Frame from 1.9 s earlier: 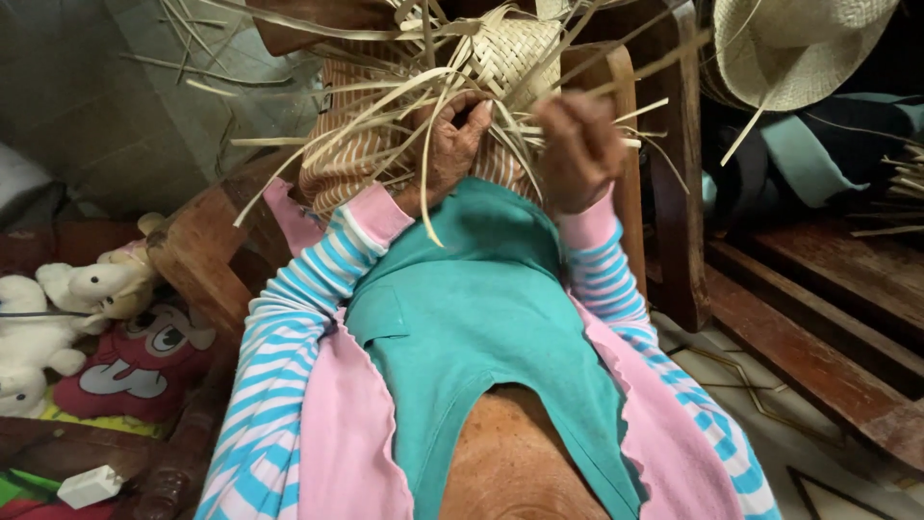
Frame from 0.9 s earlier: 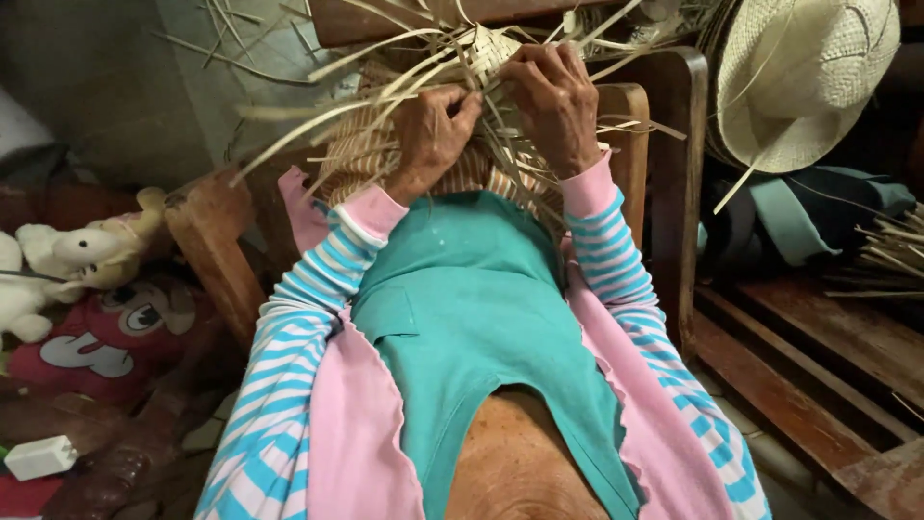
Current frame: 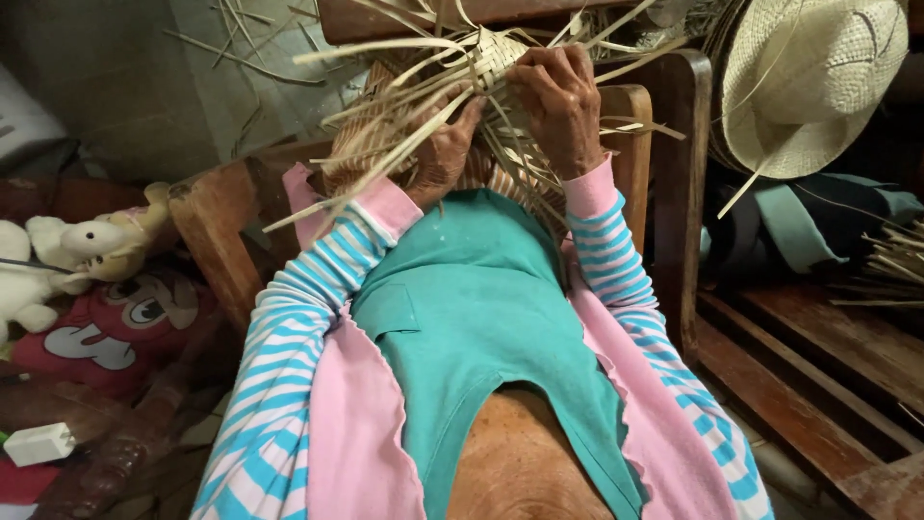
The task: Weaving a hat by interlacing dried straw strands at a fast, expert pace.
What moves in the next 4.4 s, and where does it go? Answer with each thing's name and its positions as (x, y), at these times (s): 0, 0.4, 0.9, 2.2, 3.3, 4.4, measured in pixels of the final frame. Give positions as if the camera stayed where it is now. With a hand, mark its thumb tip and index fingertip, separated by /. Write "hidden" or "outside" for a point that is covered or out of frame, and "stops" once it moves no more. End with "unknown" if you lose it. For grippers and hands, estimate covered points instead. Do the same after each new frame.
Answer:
partly woven straw hat with loose strands: (495, 61) (496, 56) (502, 56) (500, 49) (494, 59) (517, 68)
left hand: (448, 124)/(478, 95) (460, 122)/(458, 107) (443, 123)/(481, 93) (464, 109)/(474, 75) (500, 104)/(482, 90) (495, 110)/(502, 75)
right hand: (510, 72)/(511, 75) (506, 77)/(489, 75) (508, 80)/(509, 83) (498, 94)/(504, 96) (496, 96)/(510, 91) (575, 148)/(575, 150)

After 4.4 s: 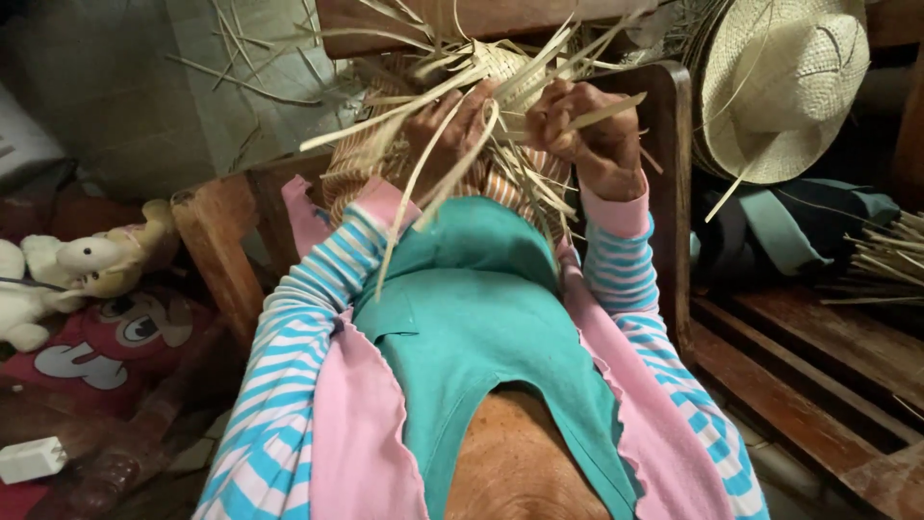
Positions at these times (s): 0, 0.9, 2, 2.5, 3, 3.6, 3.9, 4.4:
partly woven straw hat with loose strands: (498, 72) (490, 71) (511, 57) (509, 64) (504, 68) (492, 62) (475, 64) (477, 57)
left hand: (480, 116)/(486, 83) (466, 89)/(456, 62) (497, 180)/(516, 162) (488, 108)/(462, 115) (485, 98)/(486, 113) (486, 119)/(492, 90) (486, 93)/(497, 86) (473, 87)/(457, 110)
right hand: (553, 138)/(553, 141) (531, 88)/(519, 89) (520, 103)/(512, 93) (516, 112)/(514, 96) (519, 106)/(516, 97) (492, 77)/(498, 79) (480, 60)/(493, 53) (480, 100)/(478, 90)

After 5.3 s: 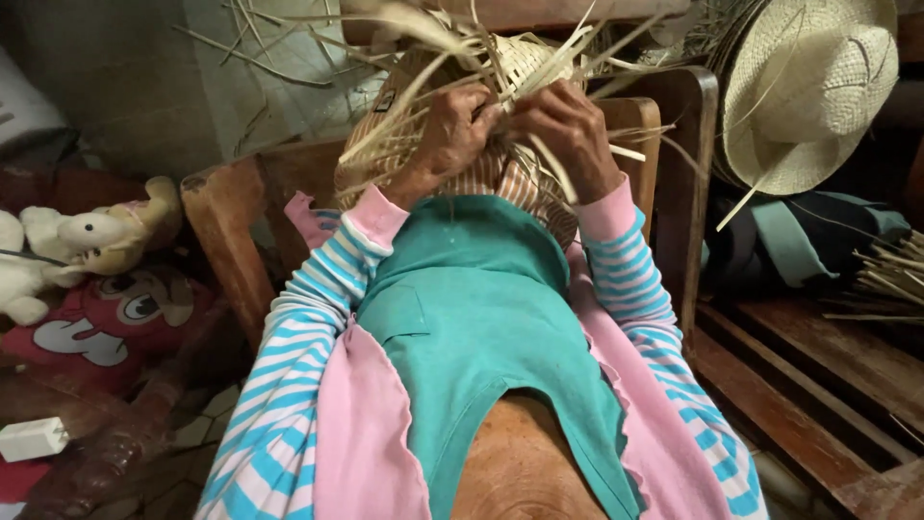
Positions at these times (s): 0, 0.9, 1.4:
partly woven straw hat with loose strands: (517, 72) (535, 69) (537, 69)
left hand: (500, 106)/(484, 119) (518, 114)/(511, 130) (523, 120)/(521, 112)
right hand: (504, 126)/(509, 126) (526, 90)/(523, 86) (536, 93)/(554, 103)

